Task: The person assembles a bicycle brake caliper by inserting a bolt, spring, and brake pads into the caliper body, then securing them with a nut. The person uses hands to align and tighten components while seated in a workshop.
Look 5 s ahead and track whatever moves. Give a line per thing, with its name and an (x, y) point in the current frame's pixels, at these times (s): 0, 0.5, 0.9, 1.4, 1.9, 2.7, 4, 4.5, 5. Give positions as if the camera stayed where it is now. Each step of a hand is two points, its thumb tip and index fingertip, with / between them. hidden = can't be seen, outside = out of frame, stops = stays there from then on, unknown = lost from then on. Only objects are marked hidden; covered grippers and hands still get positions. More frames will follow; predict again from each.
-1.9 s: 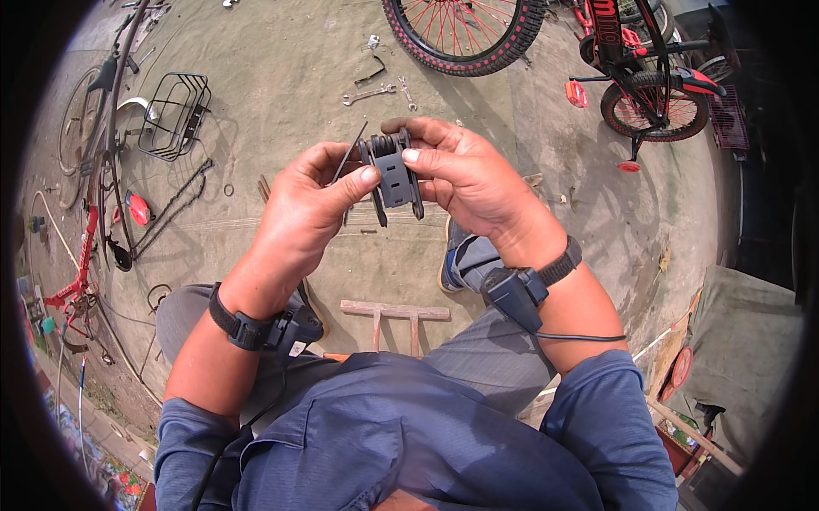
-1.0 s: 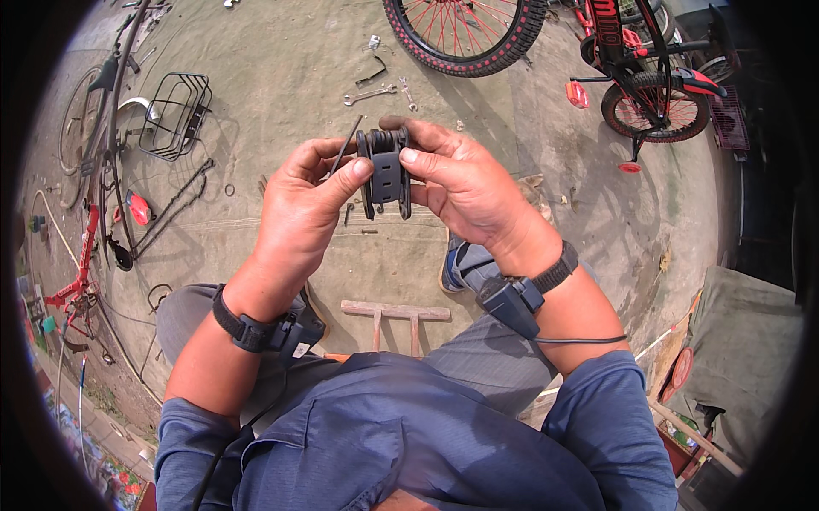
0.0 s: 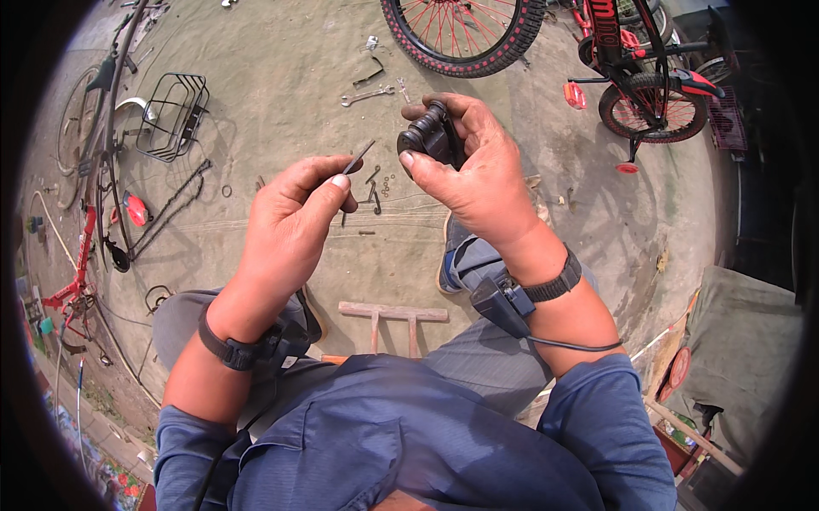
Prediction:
black folding multi-tool body (caliper-like): (431, 135) (431, 134) (430, 135) (429, 134) (428, 129) (436, 134) (436, 159) stops
long L-shaped hex key: (354, 162) (378, 176) (377, 179) (375, 182) (371, 166) (376, 167) (372, 189) (368, 203) (380, 193)
left hand: (342, 182)/(353, 169) (359, 185)/(380, 181) (360, 187)/(384, 182) (355, 181)/(387, 179) (362, 181)/(369, 155) (359, 184)/(377, 165) (353, 195)/(380, 199) (347, 205)/(392, 206) (374, 211)/(384, 188)
right hand: (406, 157)/(426, 105) (407, 164)/(425, 101) (406, 163)/(424, 101) (410, 158)/(428, 96) (407, 151)/(428, 96) (409, 151)/(429, 96) (423, 169)/(411, 125) (433, 169)/(415, 123) (424, 168)/(410, 137)

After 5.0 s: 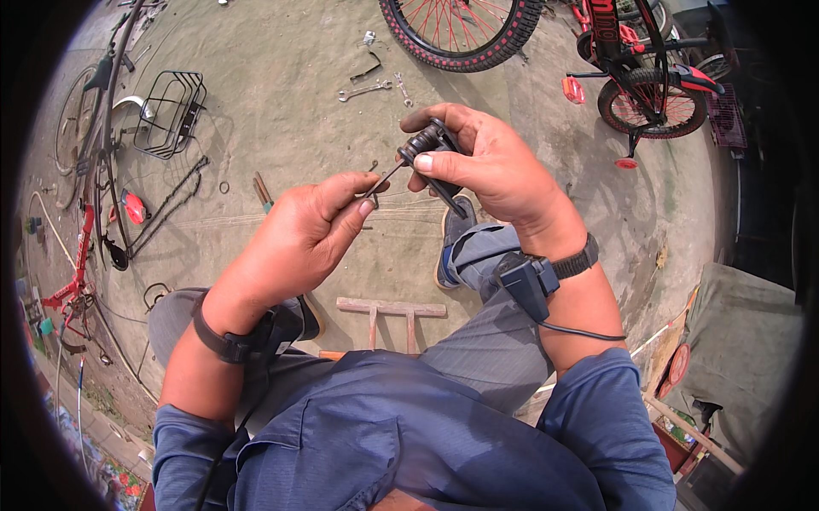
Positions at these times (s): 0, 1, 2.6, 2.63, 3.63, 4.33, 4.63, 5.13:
black folding multi-tool body (caliper-like): (434, 153) (447, 144) (429, 146) (429, 145) (401, 158) (400, 139) (457, 120) (545, 106)
long L-shaped hex key: (376, 187) (344, 195) (350, 279) stops
left hand: (369, 204)/(379, 181) (333, 206)/(330, 203) (415, 134)/(417, 108) (411, 135)/(416, 107) (389, 177)/(389, 119) (396, 181)/(385, 137) (360, 151)/(350, 123) (315, 127)/(307, 111)
right hand: (419, 160)/(405, 129) (449, 110)/(434, 110) (469, 140)/(435, 137) (462, 144)/(438, 129) (417, 137)/(406, 121) (387, 146)/(381, 133) (455, 104)/(442, 94) (547, 91)/(535, 75)

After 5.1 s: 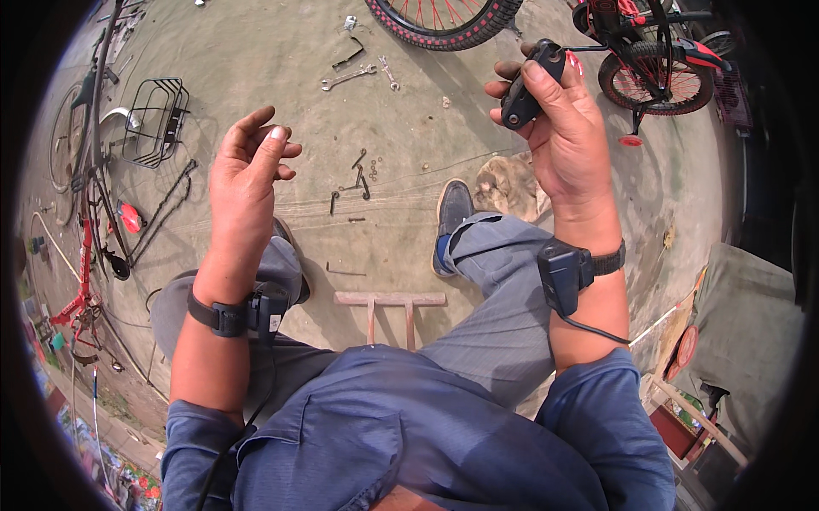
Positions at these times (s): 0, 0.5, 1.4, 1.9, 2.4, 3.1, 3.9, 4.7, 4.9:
black folding multi-tool body (caliper-like): (532, 84) (534, 95) (544, 111) (538, 83) (527, 73) (486, 98) (432, 149) (429, 153) (422, 156)
long dark bolt: (356, 218) (356, 218) (356, 218) (356, 218) (355, 213) (392, 85) (383, 167) (376, 163) (374, 163)
left hand: (278, 128)/(273, 111) (260, 124)/(256, 109) (333, 239)/(338, 235) (335, 242)/(344, 235) (344, 239)/(345, 239) (377, 103)/(383, 106) (370, 185)/(379, 183) (366, 183)/(370, 180) (365, 182)/(369, 178)
right hand: (533, 67)/(519, 50) (537, 79)/(520, 57) (548, 98)/(530, 69) (563, 48)/(508, 66) (543, 41)/(505, 64) (456, 117)/(472, 72) (414, 183)/(416, 113) (407, 188)/(417, 127) (407, 188)/(412, 132)

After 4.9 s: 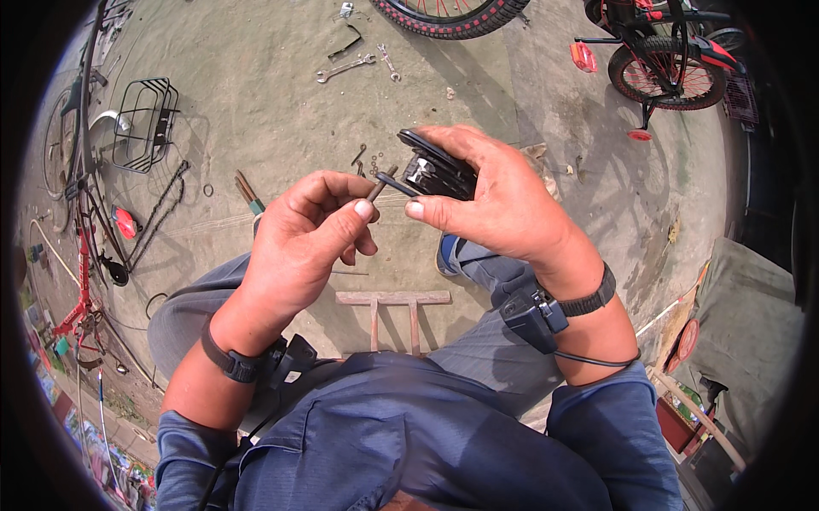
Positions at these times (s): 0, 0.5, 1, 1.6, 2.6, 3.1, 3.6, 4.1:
black folding multi-tool body (caliper-like): (431, 170) (419, 189) (417, 191) (417, 193) (417, 194) (414, 195) (413, 193) (409, 186)
left hand: (366, 204)/(371, 195) (354, 196)/(360, 183) (352, 194)/(357, 176) (358, 201)/(359, 179) (360, 205)/(360, 179) (361, 208)/(361, 182) (364, 211)/(363, 182) (353, 201)/(351, 169)
right hand: (415, 209)/(418, 140) (442, 158)/(406, 147) (438, 162)/(402, 151) (436, 165)/(398, 155) (430, 169)/(399, 155) (417, 188)/(397, 156) (413, 192)/(398, 154) (416, 177)/(394, 147)

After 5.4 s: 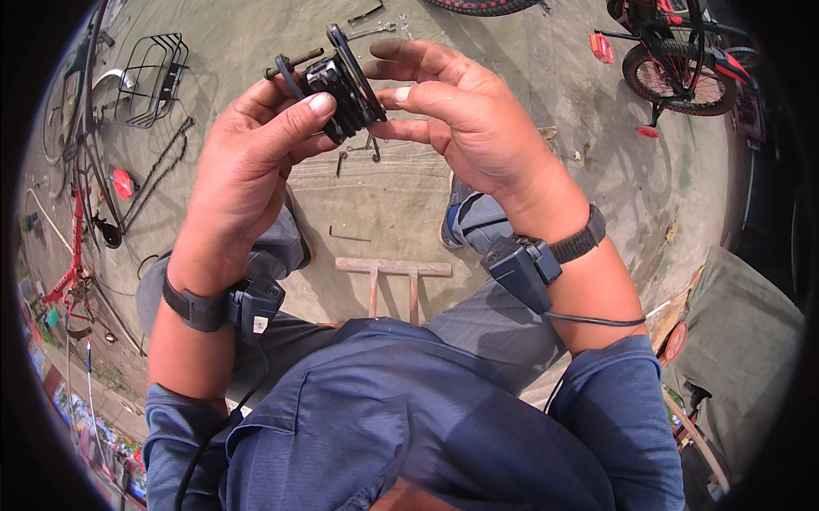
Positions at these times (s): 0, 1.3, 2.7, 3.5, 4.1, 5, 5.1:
black folding multi-tool body (caliper-like): (338, 92) (107, 152) hidden (114, 136) (112, 141) (141, 118) (140, 119)
left hand: (319, 95)/(330, 78) (81, 157)/(95, 120) unknown
right hand: (402, 85)/(375, 55) (388, 176)/(385, 165) (378, 145)/(385, 142) (387, 143)/(391, 143) (387, 125)/(389, 125) (407, 132)/(405, 131) (405, 136)/(403, 135)

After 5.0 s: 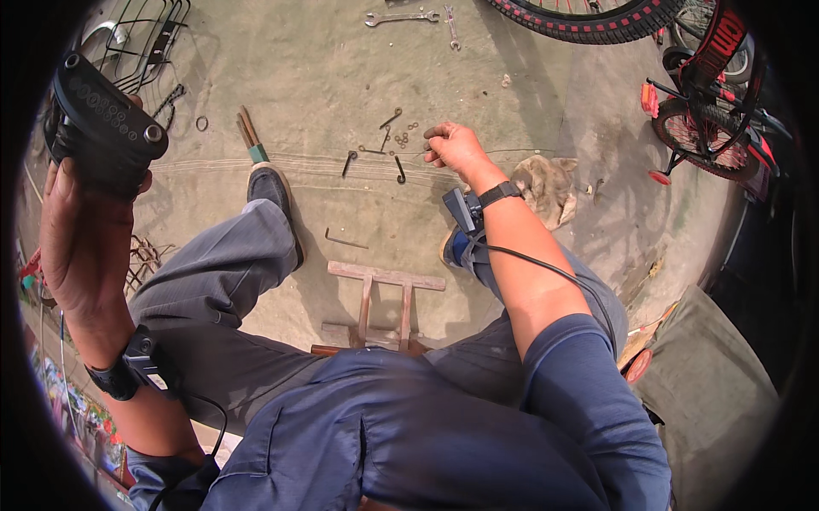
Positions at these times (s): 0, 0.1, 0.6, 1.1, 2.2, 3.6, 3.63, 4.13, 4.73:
black folding multi-tool body (caliper-like): (105, 125) (105, 124) (88, 132) (94, 119) (108, 103) (326, 162) (334, 170) (383, 165) (396, 176)
long dark bolt: hidden hidden hidden hidden hidden (248, 106) (259, 112) (342, 116) (394, 151)
thin hex bit with looped end: (372, 151) (372, 151) (372, 151) (372, 151) (372, 151) (556, 359) (551, 366) (531, 288) (464, 275)
left hand: (60, 181)/(95, 105) (63, 172)/(97, 103) (49, 158)/(72, 114) (52, 139)/(78, 95) (66, 124)/(100, 60) (287, 187)/(309, 110) (306, 198)/(323, 117) (382, 196)/(374, 135) (398, 217)/(380, 171)
right hand: (429, 141)/(425, 137) (424, 143)/(421, 140) (405, 151)/(414, 148) (403, 150)/(412, 145) (405, 157)/(411, 154) (555, 199)/(555, 162) (553, 206)/(552, 168) (527, 185)/(512, 148) (476, 200)/(466, 161)

